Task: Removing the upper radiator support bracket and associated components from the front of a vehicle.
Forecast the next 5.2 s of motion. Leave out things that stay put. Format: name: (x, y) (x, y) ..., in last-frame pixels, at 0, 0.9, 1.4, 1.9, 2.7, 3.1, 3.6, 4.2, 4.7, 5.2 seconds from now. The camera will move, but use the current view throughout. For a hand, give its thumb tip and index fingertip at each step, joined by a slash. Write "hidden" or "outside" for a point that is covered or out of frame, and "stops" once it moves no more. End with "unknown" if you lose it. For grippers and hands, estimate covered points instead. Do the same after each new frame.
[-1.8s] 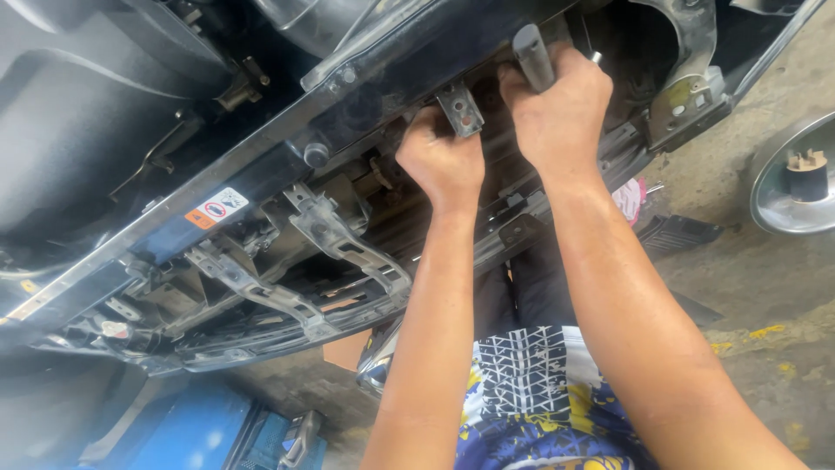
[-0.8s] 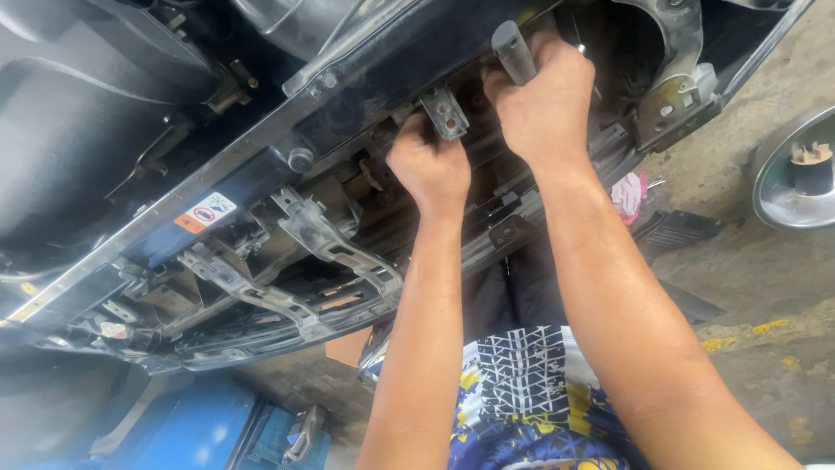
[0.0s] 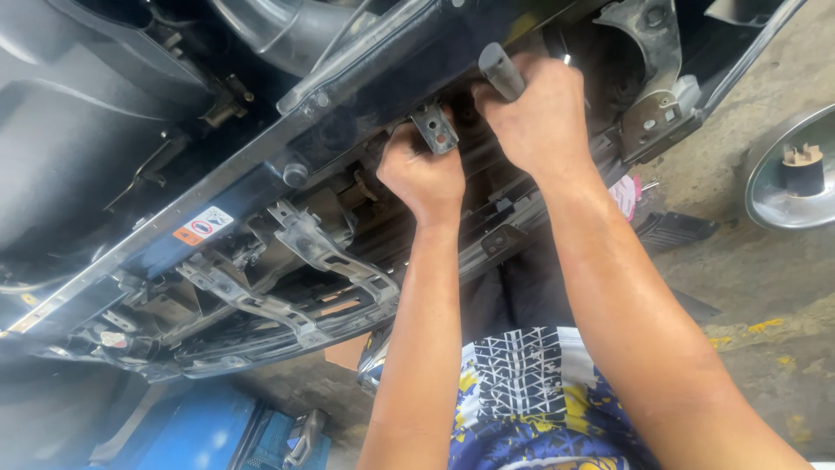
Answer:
left hand: (445, 111)/(432, 126) (445, 104)/(434, 118) (447, 112)/(432, 124) (442, 108)/(430, 124) (443, 116)/(439, 116) (448, 108)/(439, 120) (441, 112)/(440, 124) (440, 109)/(444, 125) (446, 106)/(442, 119) (444, 115)/(449, 124)

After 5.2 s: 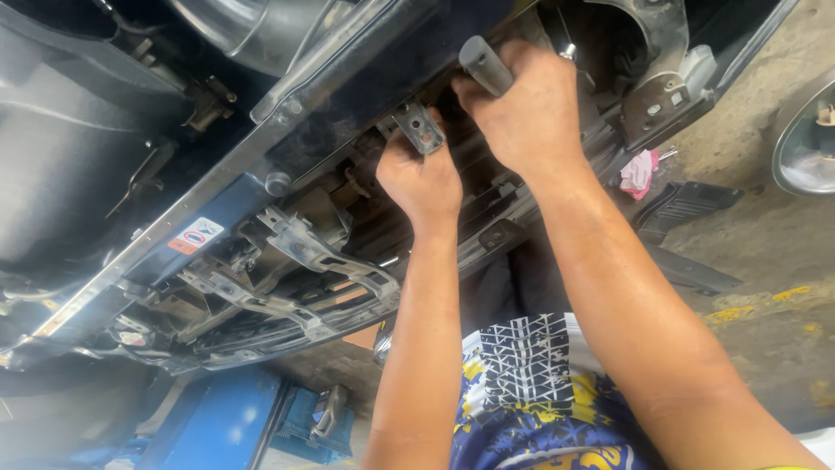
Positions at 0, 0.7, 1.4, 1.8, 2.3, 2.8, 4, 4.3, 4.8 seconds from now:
ratchet wrench with dark grey handle: (491, 70) (488, 67) (494, 70) (497, 75) (503, 74) (499, 66) (496, 73) (497, 72) (596, 98)
left hand: (431, 115)/(438, 123) (418, 149)/(420, 160) (409, 129)/(419, 115) (426, 113)/(402, 107) (429, 129)/(424, 120) (446, 122)/(445, 135) (447, 117)/(448, 121) (451, 116)/(449, 131) (453, 116)/(442, 127)
right hand: (468, 84)/(494, 87) (466, 79)/(493, 87) (469, 84)/(495, 84) (470, 88)/(493, 76) (470, 91)/(489, 80) (464, 90)/(491, 69) (462, 92)/(484, 71) (466, 94)/(490, 76) (536, 121)/(522, 88)

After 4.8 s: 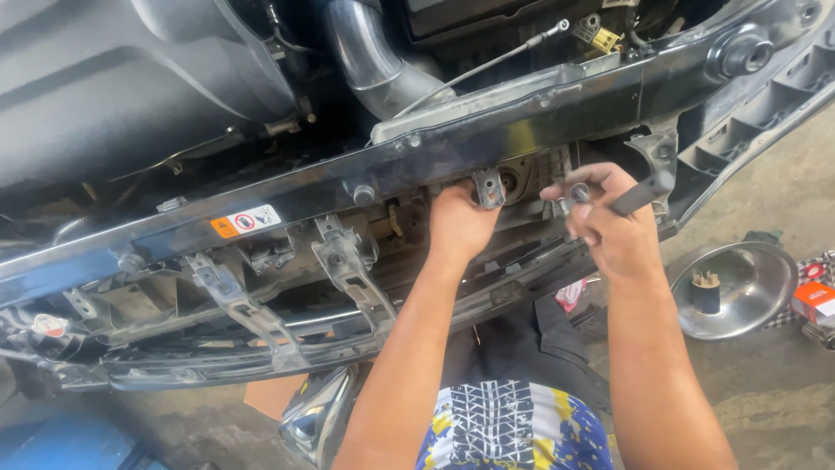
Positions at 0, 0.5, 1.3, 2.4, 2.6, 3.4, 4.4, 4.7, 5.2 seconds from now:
ratchet wrench with dark grey handle: (626, 202) (525, 240) (588, 243) outside (635, 448) (709, 216) (565, 174) (562, 170) (562, 178)
triangular metal bracket with rubber bushing: (510, 180) (512, 182) (526, 251) outside outside outside outside outside outside
left hand: (501, 190)/(482, 197) (511, 188)/(495, 186) (526, 270)/(524, 259) outside outside/(546, 468) outside outside outside outside
right hand: (581, 207)/(573, 183) (525, 178)/(525, 179) (549, 251)/(551, 255) outside outside/(608, 459) (665, 245)/(637, 231) (539, 164)/(541, 156) stops

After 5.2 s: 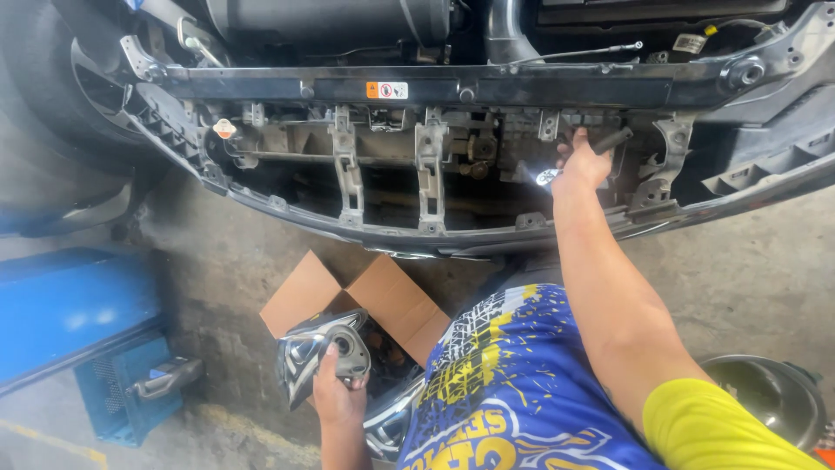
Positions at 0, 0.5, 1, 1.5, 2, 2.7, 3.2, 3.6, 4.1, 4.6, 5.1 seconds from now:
ratchet wrench with dark grey handle: (598, 149) (595, 148) (593, 148) (598, 149) (601, 145) (597, 143) (559, 184) (615, 203) (657, 153) (698, 133) outside
triangular metal bracket with rubber bushing: (346, 352) (346, 352) (345, 348) (343, 345) (345, 342) (354, 342) (436, 285) (563, 242) (603, 181) (633, 148) outside
left hand: (330, 345)/(341, 341) (331, 343)/(341, 340) (329, 339)/(340, 337) (329, 335)/(339, 331) (328, 336)/(338, 334) (341, 336)/(350, 333) (412, 269)/(438, 265) (564, 229)/(573, 228) (618, 244)/(604, 188) (587, 200)/(591, 170) (543, 121)/(552, 129)
right hand: (581, 128)/(589, 126) (580, 129)/(582, 129) (580, 132)/(579, 133) (586, 133)/(592, 128) (586, 135)/(590, 128) (587, 131)/(588, 128) (527, 200)/(516, 193) (593, 235)/(580, 228) (626, 177)/(612, 177) (659, 155)/(655, 150) outside

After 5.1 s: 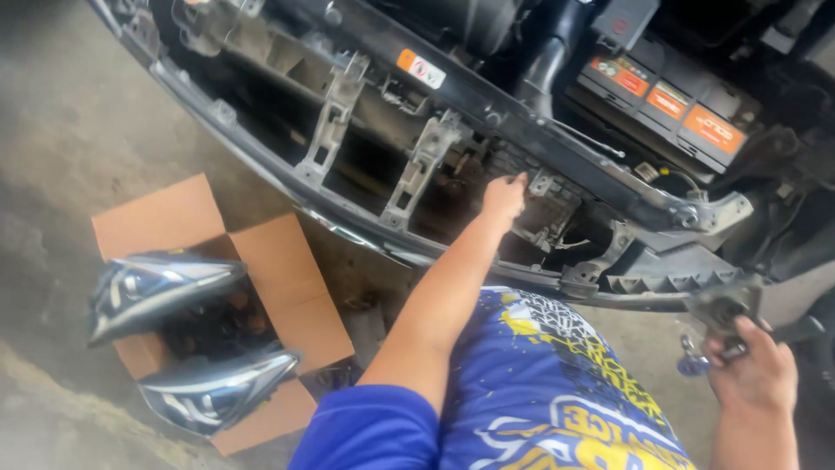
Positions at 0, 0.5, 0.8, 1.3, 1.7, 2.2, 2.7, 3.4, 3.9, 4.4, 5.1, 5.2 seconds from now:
ratchet wrench with dark grey handle: (759, 343) (768, 364) (743, 366) (798, 360) (821, 323) (807, 293) (786, 299) (791, 313) (779, 317) (765, 324) (771, 320) (770, 313)
triangular metal bracket with rubber bushing: (727, 309) (759, 312) (735, 317) (758, 324) (782, 292) (760, 266) (745, 271) (746, 283) (734, 288) (727, 294) stops
left hand: (525, 175)/(526, 184) (540, 178)/(539, 174) (531, 178)/(527, 177) (520, 184)/(523, 177) (518, 183)/(517, 185) (505, 190)/(507, 189) (525, 185)/(509, 190) (523, 183)/(509, 183) (515, 175)/(506, 174) (510, 183)/(497, 188) (519, 182)/(509, 190) (526, 182)/(515, 183)
right hand: (743, 327)/(735, 323) (774, 335)/(773, 341) (754, 342)/(746, 338) (777, 342)/(767, 343) (798, 311)/(792, 315) (781, 281)/(774, 278) (763, 285)/(756, 288) (763, 300)/(757, 298) (753, 304)/(746, 300) (745, 310)/(740, 308) (753, 305)/(744, 299) (748, 301)/(741, 295)

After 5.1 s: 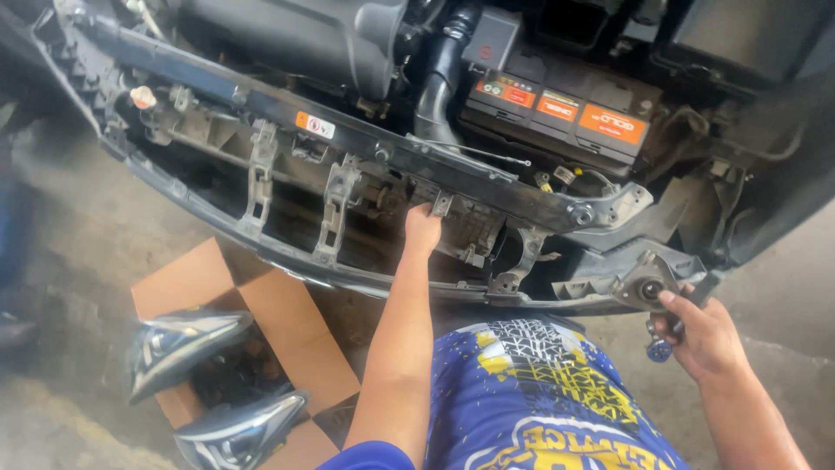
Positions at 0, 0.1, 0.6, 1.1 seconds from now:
ratchet wrench with dark grey handle: (686, 311) (688, 303) (740, 281) hidden
triangular metal bracket with rubber bushing: (646, 285) (643, 284) (685, 256) (662, 186)
left hand: (444, 206)/(439, 215) (447, 205)/(440, 208) (444, 203)/(438, 196) (436, 217)/(422, 214)
right hand: (665, 297)/(659, 291) (663, 293)/(659, 287) (715, 264)/(709, 258) (683, 190)/(680, 183)

